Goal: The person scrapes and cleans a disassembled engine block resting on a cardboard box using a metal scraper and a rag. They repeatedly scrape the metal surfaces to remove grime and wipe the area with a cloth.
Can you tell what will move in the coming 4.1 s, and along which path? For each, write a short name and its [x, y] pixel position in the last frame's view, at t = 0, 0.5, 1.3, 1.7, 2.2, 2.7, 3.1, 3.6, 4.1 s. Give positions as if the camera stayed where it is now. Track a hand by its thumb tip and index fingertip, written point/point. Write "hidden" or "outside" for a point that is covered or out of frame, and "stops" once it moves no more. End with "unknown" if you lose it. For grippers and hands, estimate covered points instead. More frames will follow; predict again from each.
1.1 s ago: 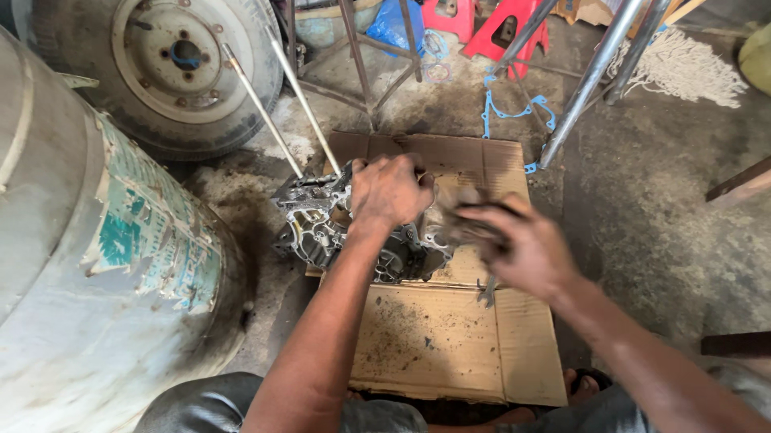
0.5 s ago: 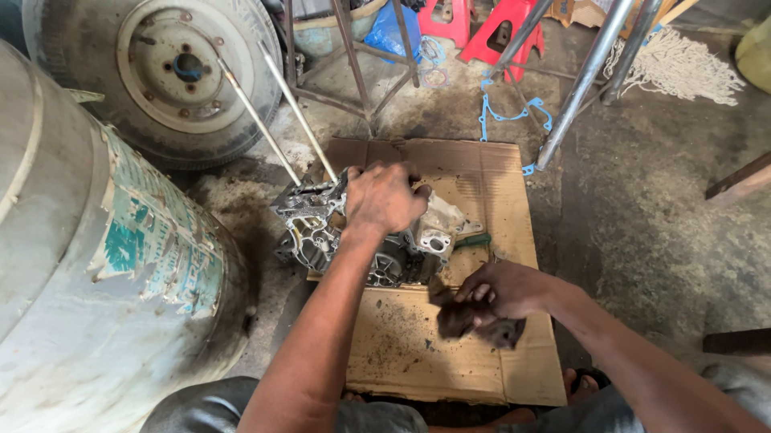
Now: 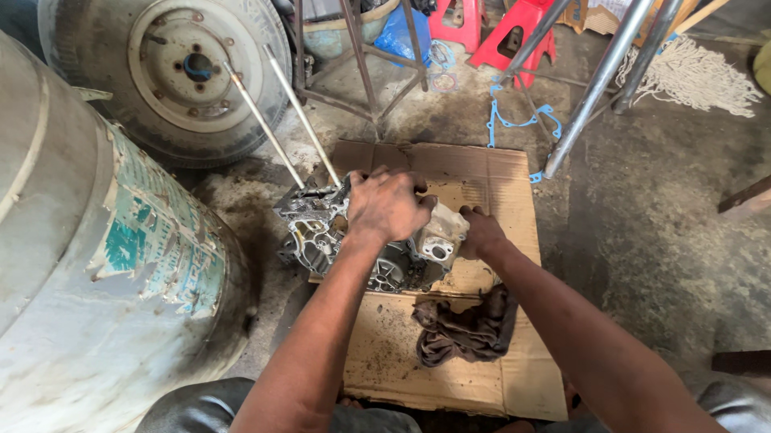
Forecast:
metal engine block with long studs: [364, 238] [367, 238] [367, 240] [370, 238] [370, 239] [370, 239] [375, 239] [380, 230] [427, 158]
flat metal scraper blade: [475, 249] [476, 264] [476, 260] [499, 247] [479, 260] [499, 238] [501, 231] [512, 209] [521, 215]
left hand: [432, 203]/[420, 185] [437, 201]/[417, 193] [437, 203]/[422, 183] [435, 203]/[423, 184] [438, 203]/[425, 186] [446, 221]/[419, 207] [407, 265]/[433, 211] [388, 235]/[434, 197] [403, 167]/[430, 66]
right hand: [454, 245]/[452, 223] [487, 260]/[491, 252] [484, 254]/[491, 254] [501, 246]/[508, 246] [487, 250]/[493, 252] [504, 239]/[510, 244] [486, 243]/[496, 229] [497, 220]/[509, 203] [511, 229]/[521, 218]

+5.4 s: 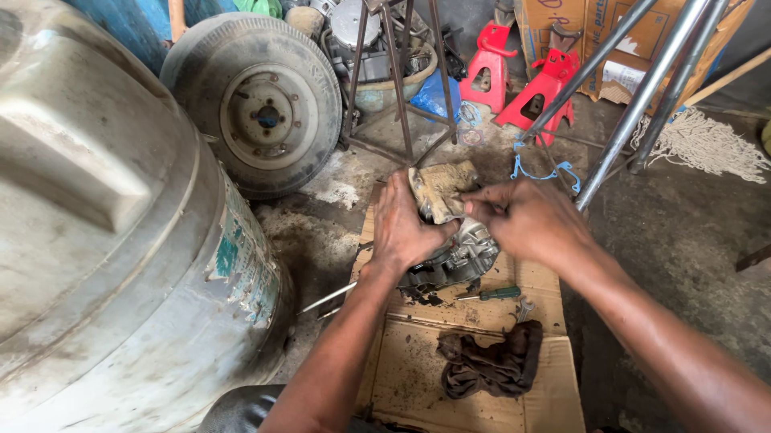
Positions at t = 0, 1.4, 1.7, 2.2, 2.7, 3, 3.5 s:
metal engine block with long studs: [448, 235] [437, 238] [436, 238] [430, 225] [425, 218] [422, 223] [428, 237]
flat metal scraper blade: [465, 208] hidden hidden hidden hidden hidden [448, 208]
left hand: [455, 225]/[408, 172] [440, 221]/[394, 175] [439, 221]/[395, 173] [445, 218]/[390, 166] [450, 201]/[385, 163] [448, 214]/[392, 166] [451, 216]/[391, 166]
right hand: [469, 209]/[470, 206] [456, 218]/[460, 213] [466, 213]/[461, 220] [464, 231]/[475, 250] [451, 231]/[462, 246] [436, 211]/[449, 207] [471, 239]/[481, 258]

